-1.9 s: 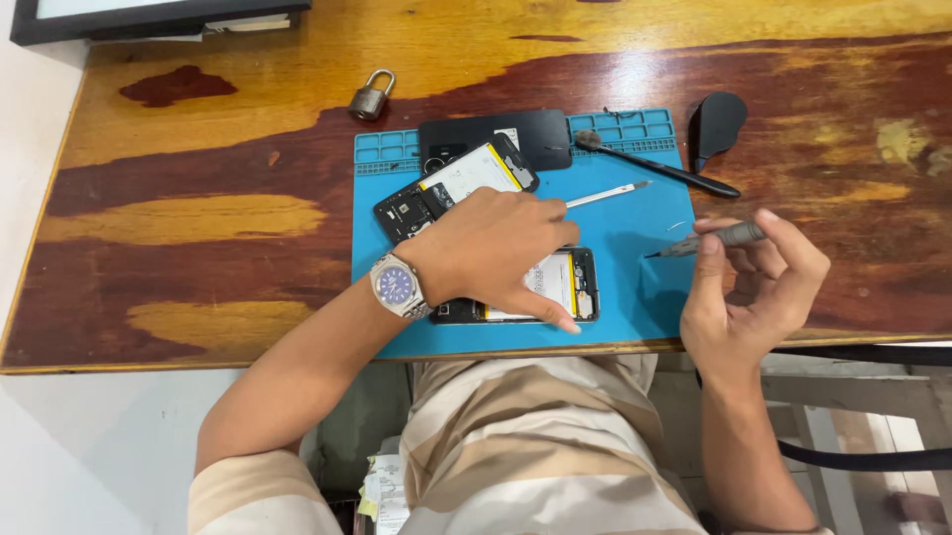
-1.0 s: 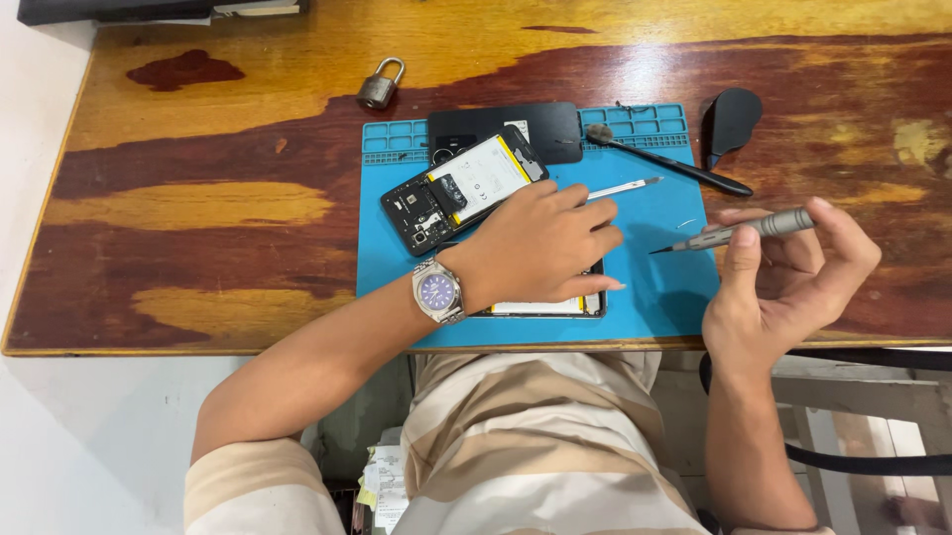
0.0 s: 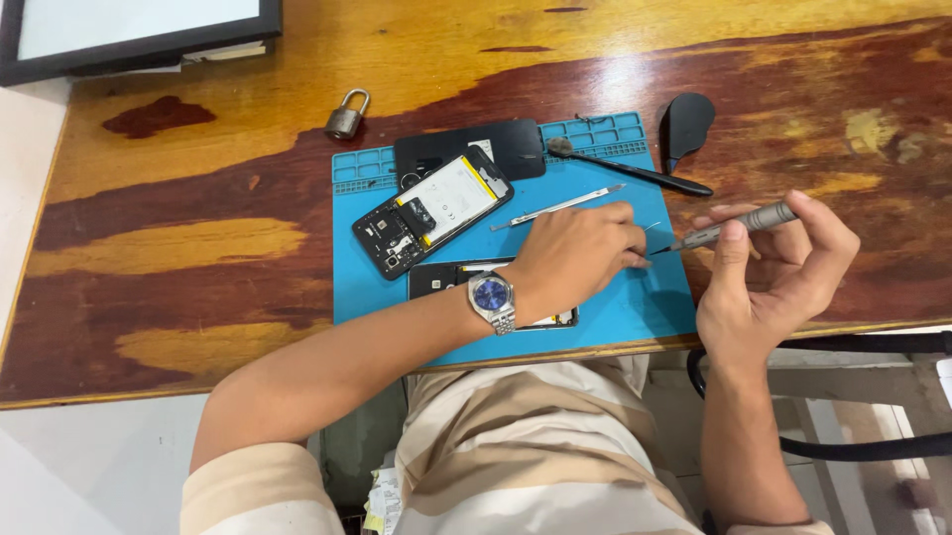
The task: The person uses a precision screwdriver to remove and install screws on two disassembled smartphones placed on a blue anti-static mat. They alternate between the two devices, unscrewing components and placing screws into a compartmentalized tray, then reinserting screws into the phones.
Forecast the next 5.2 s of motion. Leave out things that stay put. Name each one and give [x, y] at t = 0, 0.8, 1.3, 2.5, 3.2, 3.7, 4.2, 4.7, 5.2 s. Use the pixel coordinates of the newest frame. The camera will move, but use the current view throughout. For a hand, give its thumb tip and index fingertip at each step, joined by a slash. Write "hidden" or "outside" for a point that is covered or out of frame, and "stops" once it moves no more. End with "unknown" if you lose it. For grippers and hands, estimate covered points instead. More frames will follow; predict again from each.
grey precision screwdriver: [732, 227] [748, 226] [642, 251] [655, 245] [619, 258] [606, 259] [608, 262] [612, 260] [619, 253]
left hand: [642, 266]/[632, 256] [615, 208]/[586, 201] [560, 207]/[555, 229] [576, 248]/[576, 251] [589, 268]/[552, 286] [580, 253]/[578, 268] [569, 235]/[571, 257] [549, 201]/[552, 207] [525, 217]/[533, 210]
right hand: [730, 218]/[787, 210] [747, 225]/[811, 216] [642, 251]/[705, 264] [657, 244]/[712, 239] [615, 262]/[647, 237] [595, 276]/[625, 244] [605, 277]/[628, 249] [606, 276]/[637, 241] [600, 269]/[643, 234]

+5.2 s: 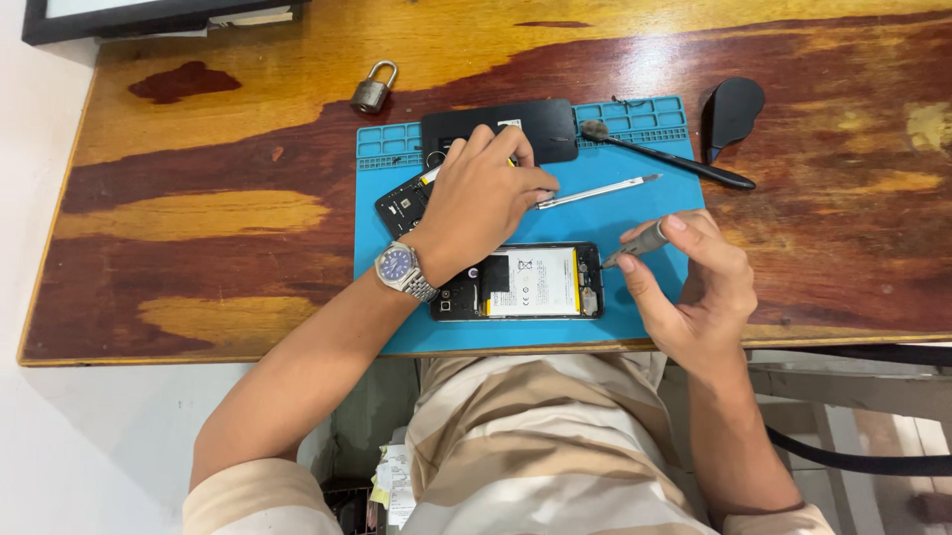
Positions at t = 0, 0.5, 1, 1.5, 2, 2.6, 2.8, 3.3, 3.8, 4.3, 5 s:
grey precision screwdriver: [640, 242] [641, 244] [681, 243] [698, 243] [691, 245] [677, 264] [667, 276] [661, 261] [651, 263] [648, 269] [639, 274]
left hand: [541, 200]/[550, 193] [554, 203]/[547, 198] [577, 207]/[569, 198] [589, 206]/[586, 215] [589, 209]/[584, 228] [591, 336]/[607, 299] [571, 363]/[597, 319] [579, 346]/[601, 294] [576, 342]/[596, 294] [571, 341]/[591, 294] [577, 288]/[594, 254]
right hand: [617, 259]/[667, 223] [619, 259]/[675, 224] [663, 249]/[746, 244] [689, 242]/[780, 262] [681, 245]/[770, 265] [663, 269]/[732, 247] [647, 288]/[706, 256] [644, 274]/[701, 247] [632, 277]/[680, 250] [626, 283]/[672, 252] [617, 287]/[667, 260]

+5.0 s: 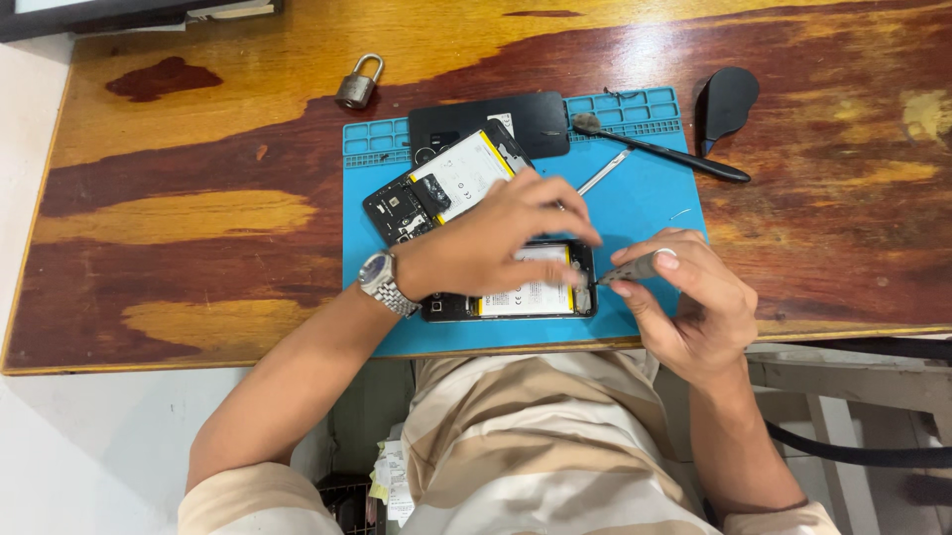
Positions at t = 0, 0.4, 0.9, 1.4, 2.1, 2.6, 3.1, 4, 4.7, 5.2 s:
grey precision screwdriver: [635, 267] [635, 263] [635, 261] [651, 245] [678, 220] [675, 217] [516, 281] [522, 259] [574, 252] [551, 271]
left hand: [572, 282]/[589, 248] [534, 187]/[541, 169] [551, 173]/[544, 168] [552, 155]/[536, 153] [568, 168]/[564, 181] [574, 178]/[569, 193] [462, 322]/[472, 290] [479, 316]/[470, 289] [465, 278]/[450, 279] [438, 267]/[451, 277]
right hand: [613, 281]/[663, 253] [612, 279]/[659, 243] [623, 276]/[663, 245] [623, 260]/[694, 228] [664, 213]/[746, 246] [661, 210]/[750, 236] [514, 296]/[538, 255] [525, 272]/[546, 237] [567, 260]/[637, 228] [547, 283]/[634, 262]

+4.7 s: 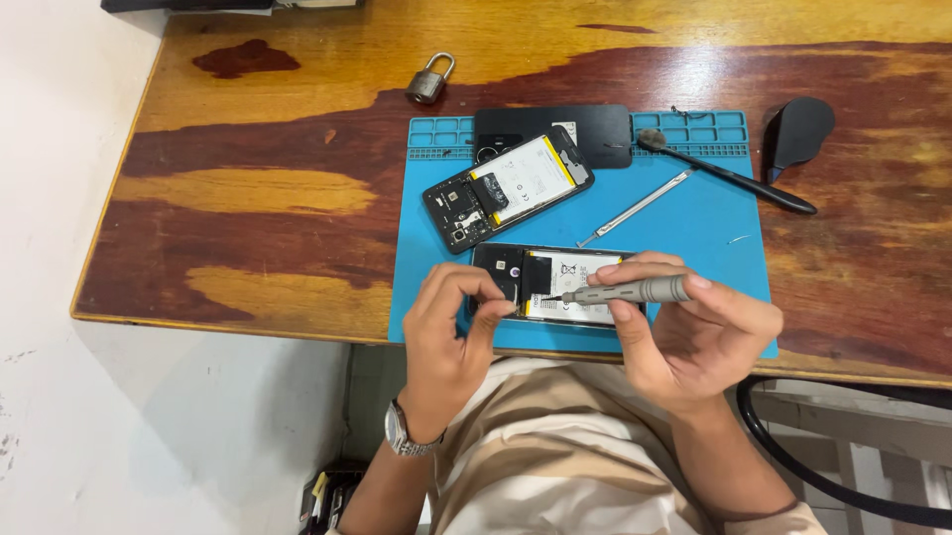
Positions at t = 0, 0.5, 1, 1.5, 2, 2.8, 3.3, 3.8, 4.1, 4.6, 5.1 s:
grey precision screwdriver: [625, 293] [600, 309] [594, 304] [594, 302] [557, 296] [543, 304] [538, 297] [527, 307] [555, 306] [767, 254] [763, 256]
opened smartphone with exposed circuit board: [507, 189] [507, 189] [507, 189] [507, 189] [507, 189] [507, 189] [507, 189] [507, 189] [507, 189] [529, 184] [536, 191]
left hand: [506, 299]/[491, 299] [480, 284]/[490, 295] [488, 286]/[497, 296] [509, 306]/[510, 301] [523, 327]/[525, 308] [513, 321]/[519, 298] [491, 242]/[500, 219] [612, 171]/[603, 140] [603, 167]/[593, 133] [535, 227]/[505, 150] [493, 241]/[435, 172]
right hand: [615, 298]/[697, 279] [591, 319]/[692, 317] [585, 310]/[688, 303] [586, 308]/[671, 293] [547, 309]/[574, 283] [545, 320]/[544, 302] [541, 321]/[540, 297] [531, 329]/[529, 310] [539, 322]/[569, 298] [734, 252]/[849, 260] [737, 263]/[837, 257]

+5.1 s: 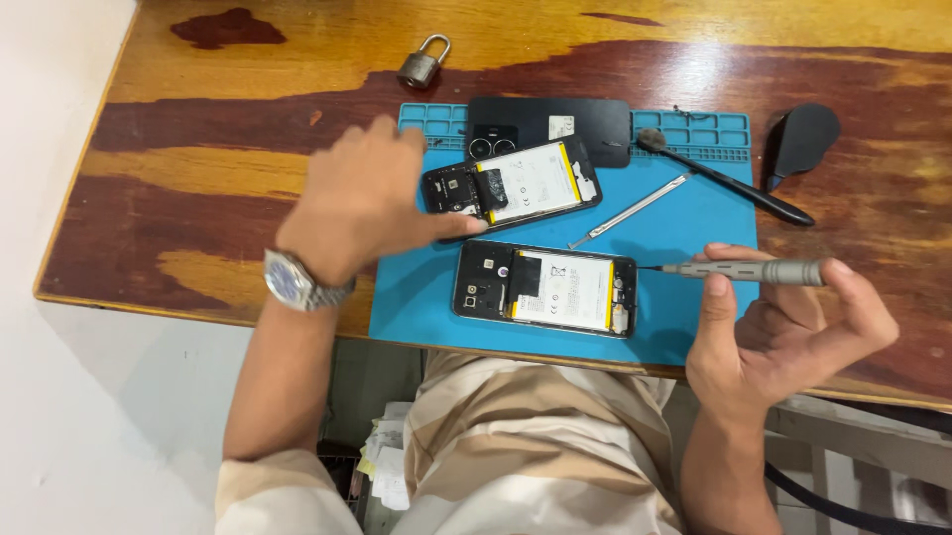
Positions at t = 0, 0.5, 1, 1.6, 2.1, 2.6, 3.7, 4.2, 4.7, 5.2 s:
grey precision screwdriver: [739, 270] [729, 267] [721, 273] [760, 228] [642, 136] [668, 162] [694, 115] [637, 127] stops
opened smartphone with exposed circuit board: [512, 187] [507, 185] [517, 129] [522, 108] [520, 113] [522, 120] [544, 113] [533, 124] [536, 124] [546, 129]
left hand: [465, 237]/[406, 161] [479, 244]/[427, 161] [488, 90]/[483, 60] [548, 104]/outside [540, 98]/outside [545, 120]/outside [547, 87]/[555, 22] [546, 119]/[563, 44] [548, 121]/[567, 51] [558, 134]/[584, 78]
right hand: [713, 276]/[815, 277] [706, 278]/[802, 272] [705, 273]/[791, 290] [729, 222]/[776, 227] [623, 146]/[637, 130] [649, 175]/[660, 155] [679, 122]/[692, 104] [624, 136]/[638, 108] [626, 133]/[639, 108] [630, 133]/[647, 122]

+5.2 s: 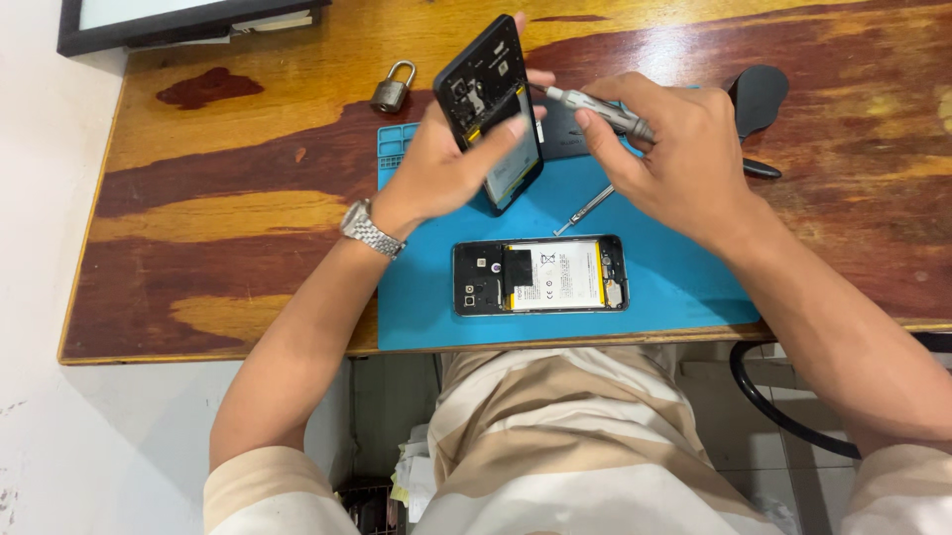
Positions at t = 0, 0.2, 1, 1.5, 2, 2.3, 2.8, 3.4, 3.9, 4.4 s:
grey precision screwdriver: [598, 110] [596, 114] [556, 149] [558, 165] [575, 159] [559, 184] [543, 183] [575, 139] [616, 91] [614, 89]
opened smartphone with exposed circuit board: [492, 116] [499, 115] [457, 143] [451, 162] [484, 161] [498, 170] [502, 184] [455, 170] [458, 179] [464, 180]
left hand: [518, 127]/[532, 70] [538, 142]/[538, 122] [484, 140]/[483, 158] [469, 164]/[486, 161] [495, 170]/[515, 154] [515, 168]/[537, 164] [520, 175]/[540, 176] [493, 143]/[479, 162] [495, 163]/[465, 110] [568, 183]/[561, 157]
right hand: [585, 114]/[600, 101] [592, 114]/[607, 119] [550, 175]/[577, 106] [554, 186]/[567, 152] [546, 163]/[589, 163] [543, 182]/[583, 170] [544, 198]/[568, 169] [561, 213]/[591, 170] [574, 160]/[605, 129] [568, 162]/[591, 129]

